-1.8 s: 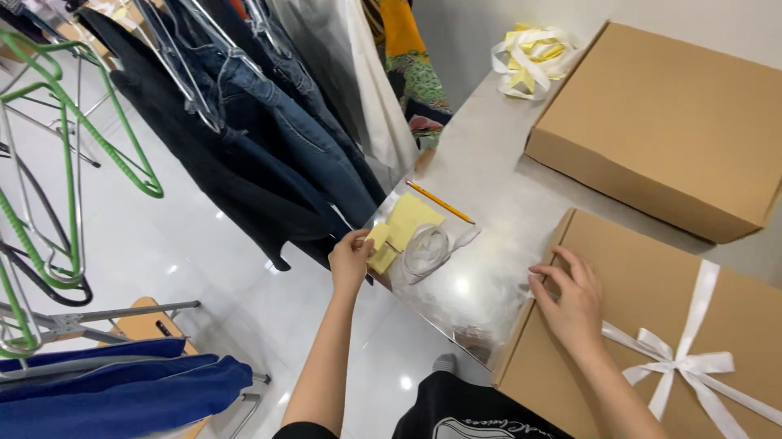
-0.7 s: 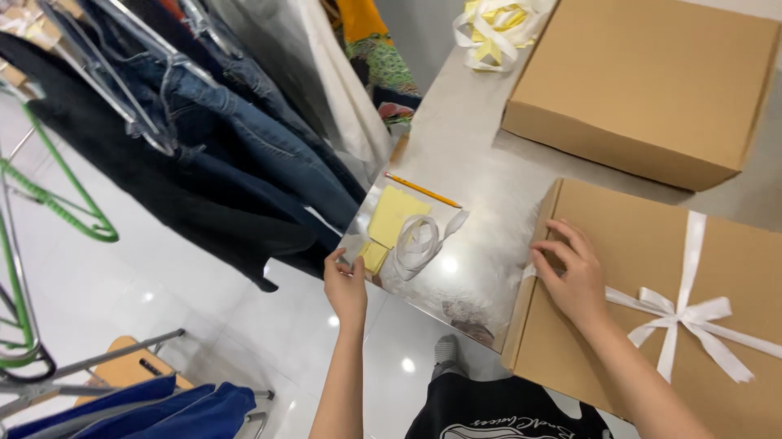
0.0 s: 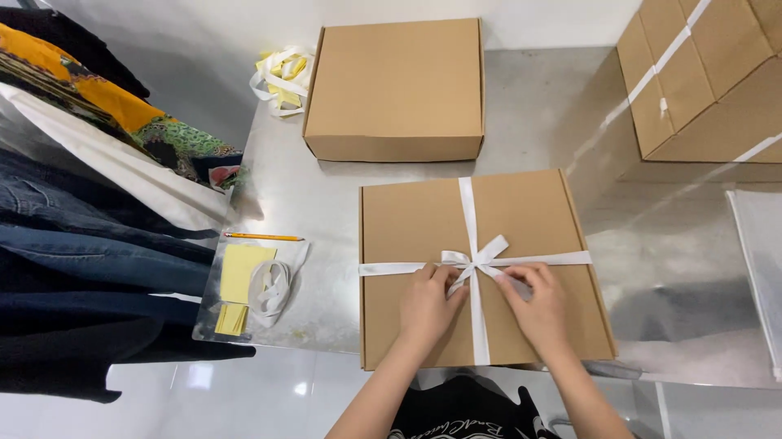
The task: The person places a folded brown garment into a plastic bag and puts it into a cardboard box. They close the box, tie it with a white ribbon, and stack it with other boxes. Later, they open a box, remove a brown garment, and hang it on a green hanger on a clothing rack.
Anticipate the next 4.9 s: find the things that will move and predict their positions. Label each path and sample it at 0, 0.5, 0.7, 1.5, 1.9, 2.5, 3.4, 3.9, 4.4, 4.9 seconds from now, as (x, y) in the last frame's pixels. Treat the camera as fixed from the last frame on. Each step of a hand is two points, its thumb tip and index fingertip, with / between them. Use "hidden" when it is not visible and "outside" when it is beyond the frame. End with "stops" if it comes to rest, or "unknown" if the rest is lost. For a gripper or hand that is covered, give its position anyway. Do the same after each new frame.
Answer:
white ribbon: (474, 265) (474, 266) (470, 282) (472, 319) (470, 299) (465, 291) outside outside (494, 295) (502, 269)
left hand: (467, 291)/(456, 278) (466, 298)/(457, 300) (452, 307)/(444, 310) (340, 403)/(333, 400) (368, 406)/(362, 388) (401, 372)/(410, 359) outside outside outside (420, 371)/(424, 344)
right hand: (497, 278)/(505, 272) (497, 293)/(501, 296) (503, 308)/(509, 314) (616, 409)/(627, 401) (492, 369)/(495, 354) (455, 364)/(468, 352) outside outside outside (524, 369)/(516, 355)

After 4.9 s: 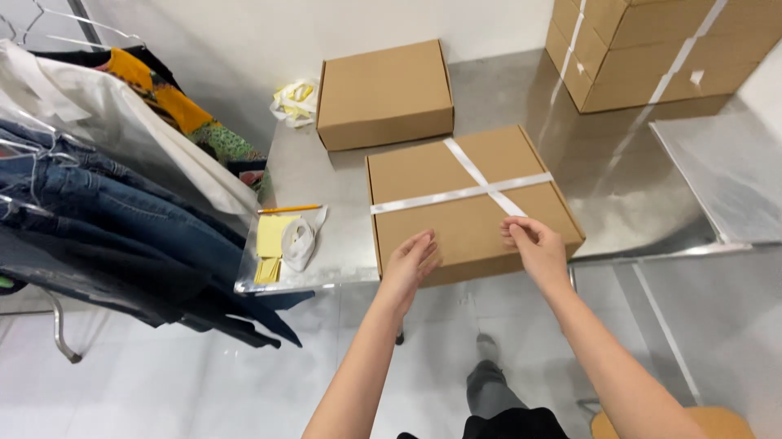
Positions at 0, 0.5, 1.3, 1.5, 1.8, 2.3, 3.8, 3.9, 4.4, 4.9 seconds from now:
white ribbon: (486, 189) (486, 189) (457, 163) (444, 159) (364, 124) (455, 202) (513, 167) (510, 161) (445, 196) (433, 218)
brown cardboard box: (469, 204) (469, 204) (469, 204) (469, 204) (469, 204) (469, 213) (509, 212) (538, 225) (655, 264) (609, 161)
left hand: (429, 236)/(431, 232) (458, 156)/(450, 164) (423, 129)/(429, 128) (412, 121)/(416, 121) (335, 111)/(336, 108) (390, 176)/(363, 179) (515, 169)/(510, 173) (517, 153)/(515, 160) (418, 120)/(423, 124) (420, 163)/(419, 169)
right hand: (510, 230)/(502, 222) (482, 139)/(480, 149) (439, 142)/(439, 154) (440, 157)/(438, 165) (429, 159)/(426, 163) (496, 180)/(500, 172) (585, 182)/(618, 210) (621, 177)/(651, 201) outside (657, 170)/(677, 187)

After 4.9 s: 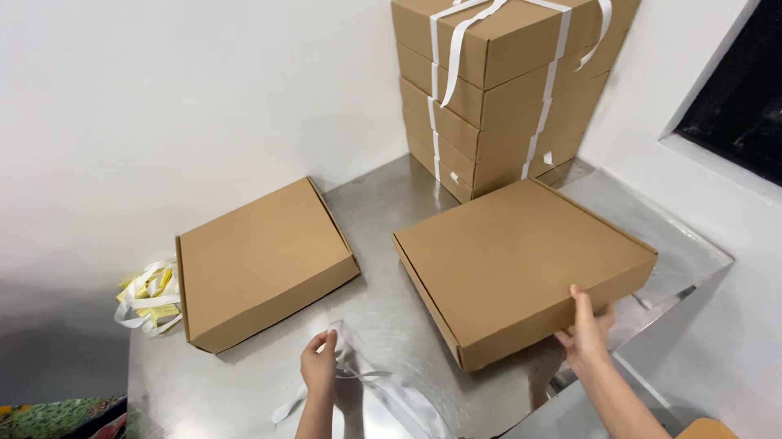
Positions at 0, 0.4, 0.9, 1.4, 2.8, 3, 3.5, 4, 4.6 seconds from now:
white ribbon: (373, 390) (373, 429) (423, 434) outside outside outside outside outside outside
brown cardboard box: (519, 268) (480, 277) stops
left hand: (333, 332)/(334, 335) (336, 386)/(342, 389) (408, 422)/(406, 425) outside outside outside outside outside outside
right hand: (575, 286)/(594, 289) (516, 328)/(524, 332) (462, 402)/(454, 398) outside outside outside unknown

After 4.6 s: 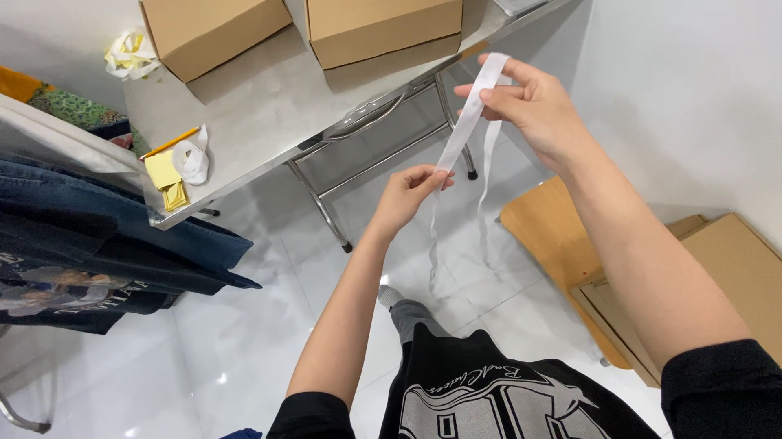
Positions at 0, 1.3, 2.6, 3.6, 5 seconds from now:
white ribbon: (462, 134) (455, 101) (402, 164) (461, 163) (456, 175)
left hand: (444, 173)/(450, 182) (461, 117)/(477, 111) (364, 128)/(382, 113) (487, 155)/(496, 168) (448, 167)/(491, 185)
right hand: (482, 93)/(475, 62) (465, 56)/(445, 27) (412, 191)/(397, 180) (453, 128)/(436, 126) (439, 128)/(425, 131)

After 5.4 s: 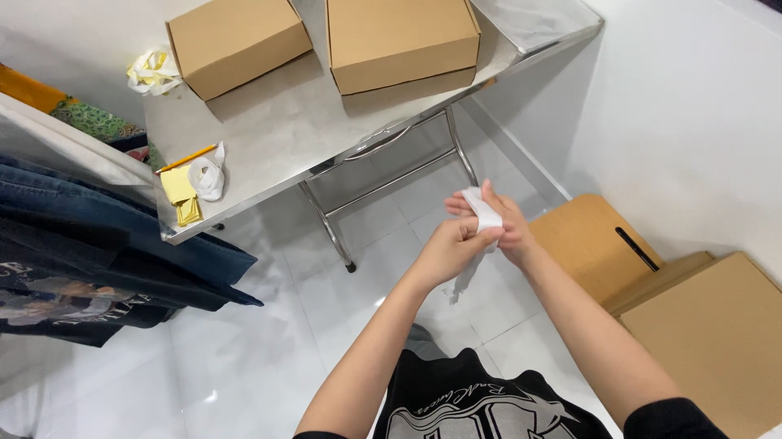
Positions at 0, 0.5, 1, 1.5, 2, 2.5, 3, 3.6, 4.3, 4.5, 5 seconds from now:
white ribbon: (483, 219) (443, 223) (459, 223) (410, 211) (281, 190) (220, 185) (221, 180) (212, 185) stops
left hand: (507, 233)/(506, 243) (435, 175)/(441, 171) (416, 201)/(466, 214) (417, 229)/(416, 222) (289, 210)/(288, 212) (219, 193)/(214, 193) (211, 179)/(199, 176) (280, 141)/(283, 134) (341, 87)/(339, 89) (338, 65)/(329, 77) (335, 77)/(336, 87)
right hand: (490, 175)/(454, 195) (443, 243)/(433, 253) (441, 203)/(431, 197) (391, 171)/(381, 169) (275, 173)/(276, 172) (208, 169)/(206, 168) (211, 175)/(216, 173) (336, 113)/(336, 115) (488, 63)/(493, 68) (487, 30)/(487, 56) (480, 38)/(488, 59)

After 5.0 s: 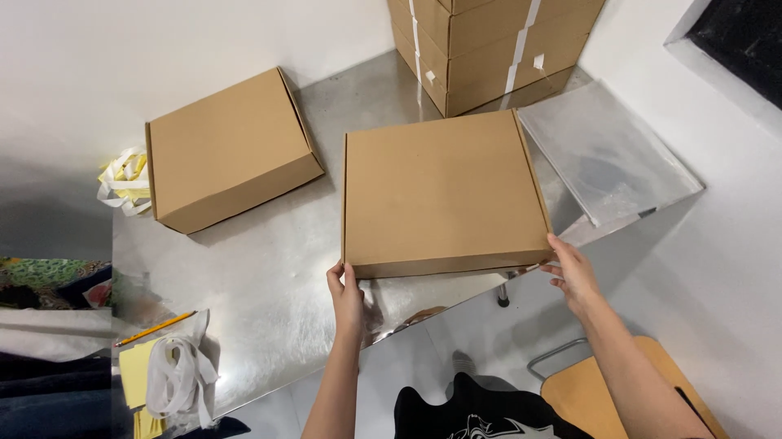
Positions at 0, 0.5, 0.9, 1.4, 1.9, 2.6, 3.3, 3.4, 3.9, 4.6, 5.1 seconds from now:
brown cardboard box: (442, 193) (451, 240) (451, 260) (455, 257) (463, 200) (454, 176) (453, 186) stops
brown garment in clear plastic bag: hidden hidden hidden hidden (441, 183) (441, 183) (447, 183) (443, 174) (445, 194) (452, 222) (460, 299)
left hand: (347, 263)/(348, 262) (335, 341)/(337, 322) (292, 355)/(326, 328) (318, 313)/(338, 301) (392, 236)/(368, 212) (400, 239)/(385, 208) (376, 200)/(378, 189) (367, 191)/(368, 178) (360, 183)/(357, 176) (360, 226)/(364, 220) (367, 350)/(349, 324)
right hand: (549, 233)/(553, 243) (572, 300)/(563, 308) (568, 323)/(562, 334) (629, 297)/(590, 309) (625, 62)/(630, 45) (515, 156)/(521, 122) (520, 195)/(512, 165) (520, 183)/(511, 156) (517, 167)/(522, 148) (541, 222)/(543, 208) (571, 371)/(574, 356)

